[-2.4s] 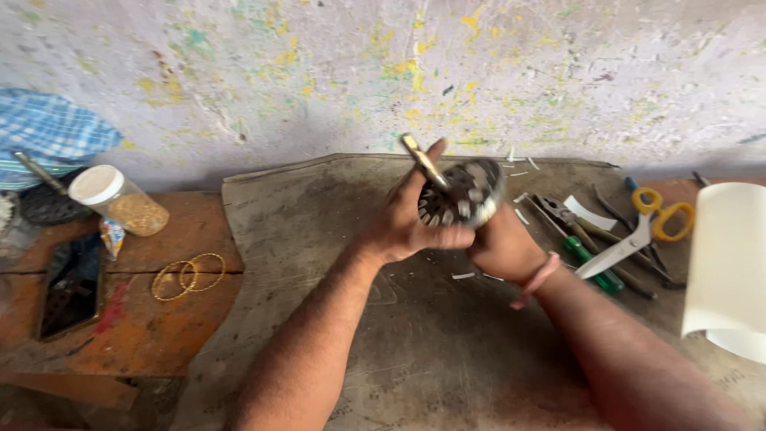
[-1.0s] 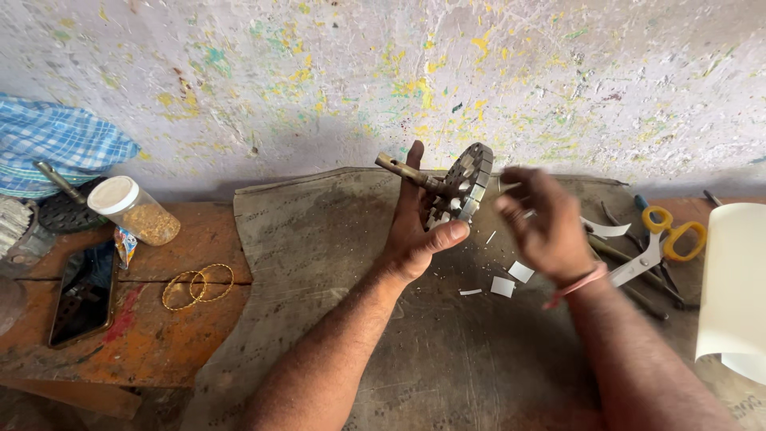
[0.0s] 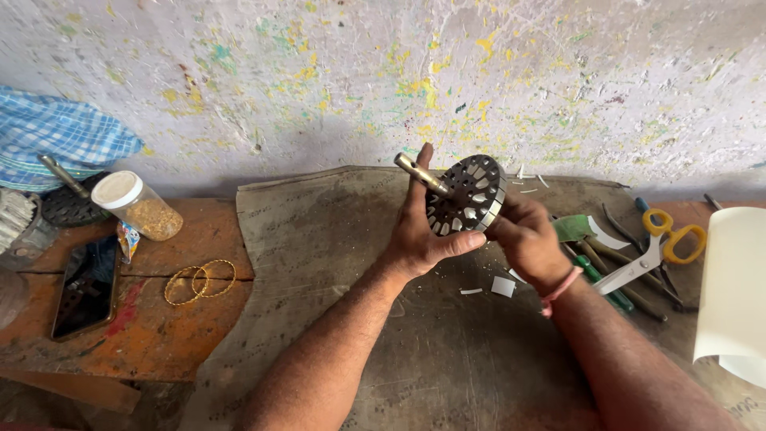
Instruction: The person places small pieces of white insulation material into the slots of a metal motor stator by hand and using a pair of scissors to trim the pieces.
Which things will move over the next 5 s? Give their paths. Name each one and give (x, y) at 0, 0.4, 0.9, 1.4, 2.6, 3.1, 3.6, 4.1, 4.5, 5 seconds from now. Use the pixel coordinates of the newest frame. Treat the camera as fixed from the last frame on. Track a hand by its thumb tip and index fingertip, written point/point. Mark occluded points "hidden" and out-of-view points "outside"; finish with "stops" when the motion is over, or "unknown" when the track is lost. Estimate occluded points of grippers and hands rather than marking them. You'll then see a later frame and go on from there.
round slotted metal motor stator with shaft: (467, 198) (468, 197) (452, 201) (446, 211) (464, 230) stops
small white insulation piece: (516, 275) (516, 275) (516, 275) (516, 275) (516, 275) (516, 275) (523, 278) (522, 309) (513, 338) (514, 339)
left hand: (478, 238)/(423, 148) (484, 249)/(420, 145) (457, 252)/(468, 163) (473, 239)/(453, 158) (455, 203)/(445, 201) (444, 199)/(435, 188) (432, 193)/(429, 199) (468, 279)/(468, 276) (497, 316)/(488, 305) (503, 322)/(489, 307)
right hand: (486, 220)/(471, 204) (493, 209)/(484, 200) (499, 210)/(476, 191) (509, 210)/(496, 209) (518, 183)/(520, 180) (514, 203)/(527, 196) (522, 278)/(533, 264) (535, 295)/(526, 289) (517, 322)/(510, 309) (515, 325)/(509, 312)

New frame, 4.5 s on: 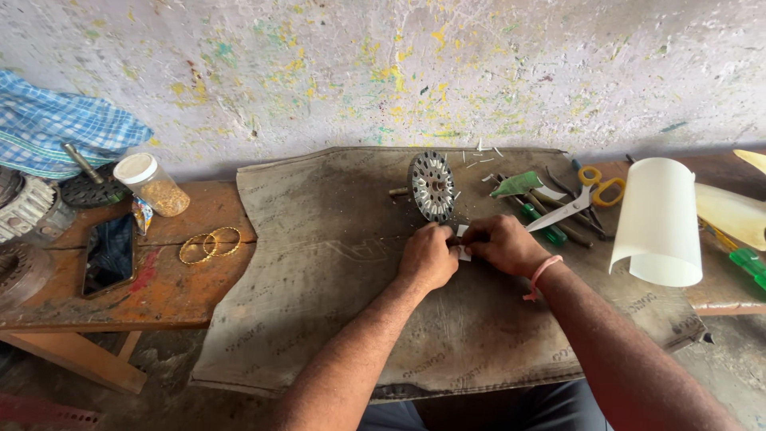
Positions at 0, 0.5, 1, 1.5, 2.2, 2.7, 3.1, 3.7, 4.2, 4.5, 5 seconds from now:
yellow-handled scissors: (583, 200) (583, 200) (583, 200) (583, 200) (583, 200) (583, 200) (583, 200) (581, 227) (580, 254) (579, 269) (568, 269)
left hand: (457, 248)/(450, 241) (461, 251)/(450, 242) (458, 251)/(453, 241) (457, 251)/(456, 245) (454, 250)/(455, 248) (451, 253)/(454, 255) (453, 258)/(459, 252) (463, 255)/(458, 251) (467, 252)/(455, 248) (464, 262)/(455, 258) (461, 257)/(453, 256)
right hand: (471, 248)/(465, 240) (470, 253)/(465, 244) (471, 253)/(464, 244) (471, 254)/(467, 246) (472, 252)/(470, 245) (481, 256)/(470, 252) (528, 218)/(511, 206) (545, 190)/(540, 184) (496, 222)/(486, 216) (495, 242)/(500, 240) (480, 250)/(490, 247)

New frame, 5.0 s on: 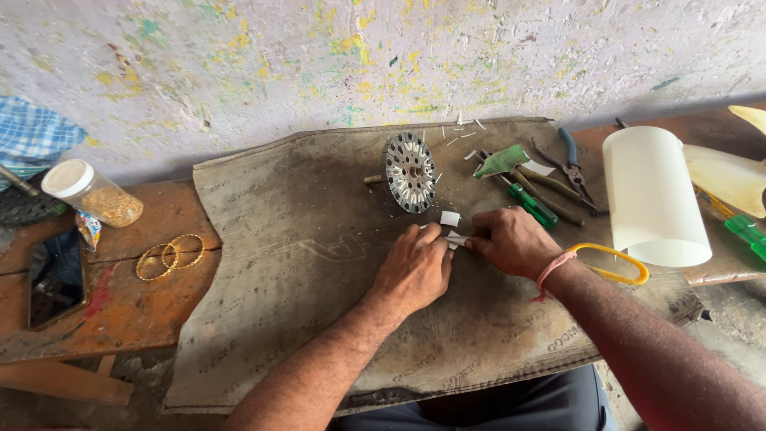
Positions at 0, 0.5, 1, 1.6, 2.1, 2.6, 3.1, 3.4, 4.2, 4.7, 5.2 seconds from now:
yellow-handled scissors: (565, 254) (563, 258) (597, 275) (569, 256) (570, 255) (582, 268) (593, 284) (586, 291) (580, 282) (581, 275) (584, 274)
small white insulation piece: (454, 241) (455, 242) (456, 243) (456, 240) (457, 241) (457, 244) (454, 251) (457, 248) (465, 256) (465, 254) (462, 250)
left hand: (448, 256)/(440, 254) (449, 255)/(440, 254) (459, 251)/(444, 245) (436, 263)/(452, 216) (433, 260)/(448, 227) (433, 260)/(449, 233) (441, 256)/(447, 234) (446, 250)/(453, 226) (455, 253)/(452, 243) (458, 255)/(452, 245) (455, 250)/(445, 240)
right hand: (469, 244)/(480, 240) (476, 236)/(485, 237) (499, 230)/(487, 223) (479, 258)/(459, 243) (482, 257)/(461, 243) (495, 273)/(467, 255) (489, 279)/(467, 265) (490, 286)/(470, 270) (477, 255)/(475, 246) (469, 263)/(459, 246) (468, 249)/(458, 240)

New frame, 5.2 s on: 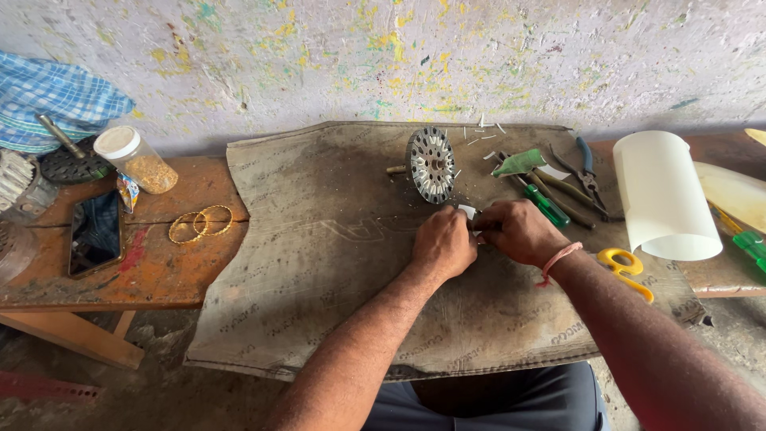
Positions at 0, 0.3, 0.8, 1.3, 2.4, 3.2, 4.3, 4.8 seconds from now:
left hand: (471, 236)/(462, 226) (469, 234)/(460, 224) (467, 233)/(463, 226) (469, 234)/(466, 229) (457, 241)/(468, 239) (486, 239)/(471, 234) (473, 248)/(468, 241) (471, 250)/(467, 241)
right hand: (484, 235)/(475, 226) (479, 232)/(471, 225) (486, 235)/(476, 227) (484, 234)/(483, 230) (508, 234)/(497, 217) (547, 212)/(547, 198) (494, 232)/(506, 232) (500, 227)/(505, 225)

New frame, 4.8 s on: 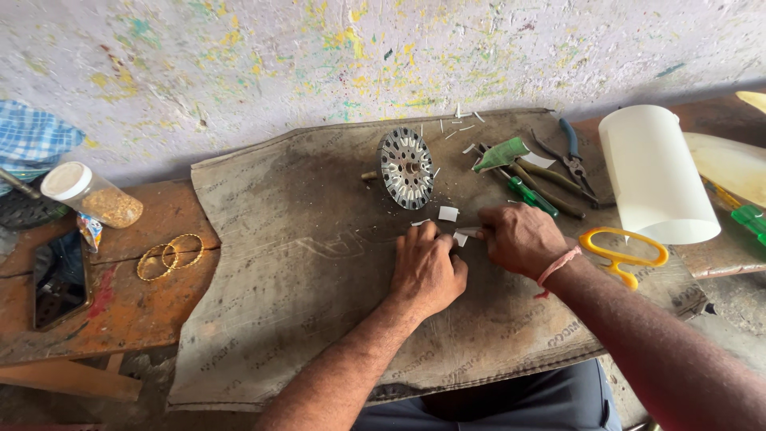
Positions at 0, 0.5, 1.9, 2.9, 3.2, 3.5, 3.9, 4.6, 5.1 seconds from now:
yellow-handled scissors: (574, 244) (580, 273) (588, 266) (572, 204) stops
small white insulation piece: (461, 239) (459, 240) (463, 243) (460, 242) (461, 240) (432, 161) (413, 108) (406, 117) (411, 131)
left hand: (455, 261)/(450, 250) (462, 248)/(449, 245) (436, 263)/(451, 236) (455, 247)/(452, 233) (457, 235)/(450, 232) (421, 171)/(418, 176) (408, 117)/(407, 107) (399, 115)/(397, 115) (405, 127)/(398, 132)
right hand: (484, 232)/(489, 230) (500, 217)/(493, 209) (495, 275)/(474, 258) (505, 214)/(477, 194) (509, 214)/(494, 203) (463, 152)/(454, 155) (427, 105)/(424, 92) (416, 119)/(415, 113) (418, 132)/(423, 132)

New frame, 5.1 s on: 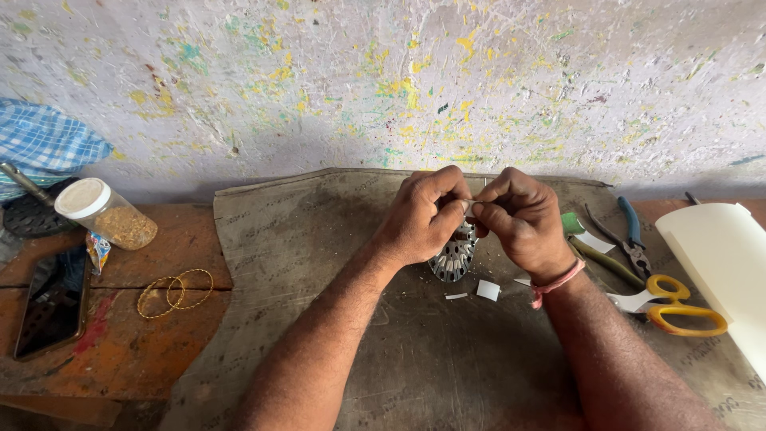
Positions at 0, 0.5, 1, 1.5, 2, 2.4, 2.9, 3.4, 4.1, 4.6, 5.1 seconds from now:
small white insulation piece: (470, 206) (467, 209) (456, 204) (452, 209) (446, 215) (442, 223) (450, 232) (449, 237) (449, 237) hidden hidden
left hand: (465, 201)/(458, 207) (457, 210)/(451, 210) (450, 203)/(443, 205) (445, 210)/(444, 210) (425, 188)/(427, 186) (436, 186)/(461, 187) (444, 192)/(465, 193) (444, 197)/(465, 197) stops
right hand: (477, 206)/(484, 208) (471, 214)/(478, 208) (452, 217)/(456, 198) (453, 223)/(456, 211) (448, 226)/(451, 215) (446, 230)/(448, 222) (455, 232)/(455, 231) (456, 240)/(454, 237) (454, 246)/(454, 233) stops

